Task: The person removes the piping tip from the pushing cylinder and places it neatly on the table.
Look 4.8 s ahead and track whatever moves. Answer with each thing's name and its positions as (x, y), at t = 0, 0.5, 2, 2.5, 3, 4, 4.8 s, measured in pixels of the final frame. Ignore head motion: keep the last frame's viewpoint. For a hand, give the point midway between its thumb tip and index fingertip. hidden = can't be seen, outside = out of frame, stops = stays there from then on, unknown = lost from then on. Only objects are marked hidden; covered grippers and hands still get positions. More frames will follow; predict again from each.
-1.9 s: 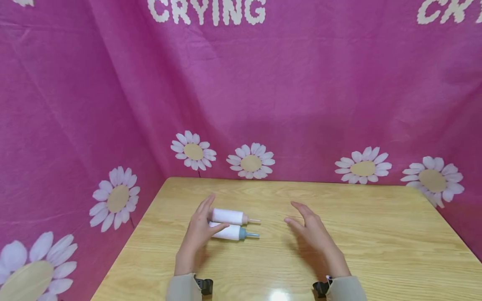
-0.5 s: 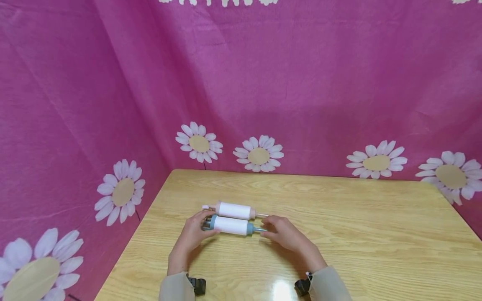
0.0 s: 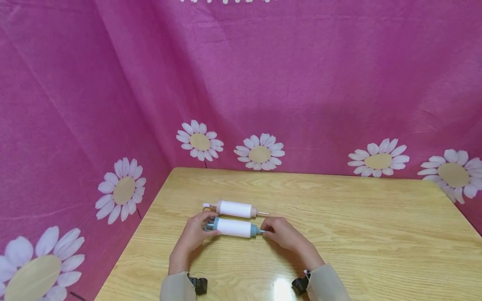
white and blue piping cylinder: (232, 227) (235, 227) (270, 225) (284, 228) (288, 232) stops
blue screw ring: (254, 230) (257, 228) (297, 229) (314, 231) (318, 234) stops
long blue piping tip: (262, 232) (265, 229) (307, 231) (326, 235) (331, 238) (328, 237) (333, 237)
left hand: (223, 221) (226, 219) (258, 219) (270, 222) (274, 227) stops
right hand: (265, 229) (267, 227) (294, 225) (312, 227) (317, 231) stops

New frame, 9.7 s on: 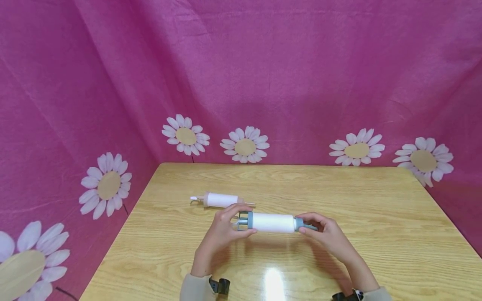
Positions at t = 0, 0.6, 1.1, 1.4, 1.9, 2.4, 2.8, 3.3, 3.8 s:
white and blue piping cylinder: (270, 222) (268, 222) (270, 225) (269, 228) (268, 231) stops
blue screw ring: (299, 223) (303, 223) (310, 221) (309, 222) (308, 223) (307, 224) (306, 224) (306, 224) (302, 223)
long blue piping tip: (310, 227) (314, 227) (320, 225) (320, 225) (320, 226) (319, 226) (318, 226) (317, 227) (312, 226)
right hand: (298, 219) (302, 220) (308, 217) (309, 218) (308, 218) (307, 219) (306, 219) (305, 220) (301, 219)

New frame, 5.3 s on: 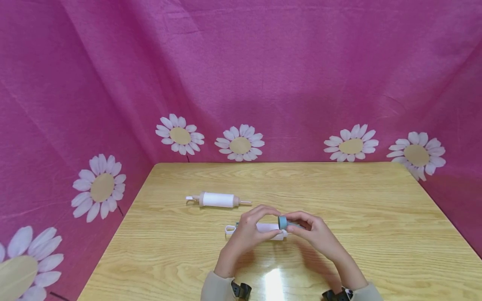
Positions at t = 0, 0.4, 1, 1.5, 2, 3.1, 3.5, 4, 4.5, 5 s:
blue screw ring: (282, 222) (278, 220) (279, 224) (280, 226) (280, 225) (291, 223) (305, 223) (320, 226) (334, 227) (341, 227)
long blue piping tip: (293, 224) (289, 223) (288, 223) (281, 226) (277, 226) (278, 225) (282, 224) (291, 226) (295, 226) (302, 226)
left hand: (283, 220) (278, 219) (279, 221) (279, 224) (278, 222) (277, 221) (282, 221) (290, 224) (295, 224) (302, 224)
right hand: (286, 219) (291, 222) (292, 220) (288, 223) (282, 220) (291, 218) (305, 218) (319, 220) (332, 222) (339, 222)

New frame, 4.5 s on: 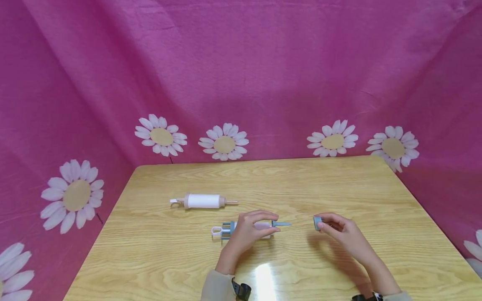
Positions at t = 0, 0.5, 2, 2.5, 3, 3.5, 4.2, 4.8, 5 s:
blue screw ring: (318, 222) (325, 222) (323, 228) stops
long blue piping tip: (281, 223) (287, 224) (295, 227) (293, 228) stops
left hand: (280, 221) (287, 221) (297, 223) (295, 226) (293, 229) (292, 232) (294, 230) (281, 210) (273, 207)
right hand: (316, 218) (323, 216) (320, 227) (320, 227) (321, 227) (321, 227) (321, 224) (314, 214) (307, 213)

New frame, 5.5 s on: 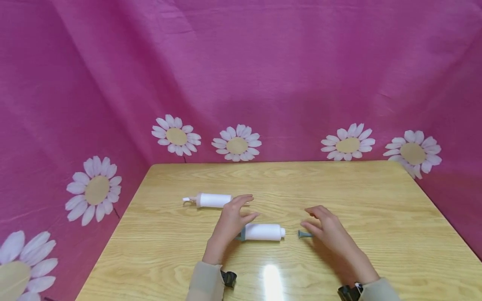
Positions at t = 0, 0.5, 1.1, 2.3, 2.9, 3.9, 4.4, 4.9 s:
white and pink piping cylinder: (215, 200) (215, 200) (215, 200) (215, 204) (219, 204) (247, 220) (256, 231) (261, 239)
left hand: (259, 203) (232, 198) (211, 194) (210, 203) (212, 204) (237, 218) (245, 229) (248, 235)
right hand: (304, 214) (294, 213) (292, 213) (292, 214) (293, 213) (288, 217) (285, 225) (286, 235)

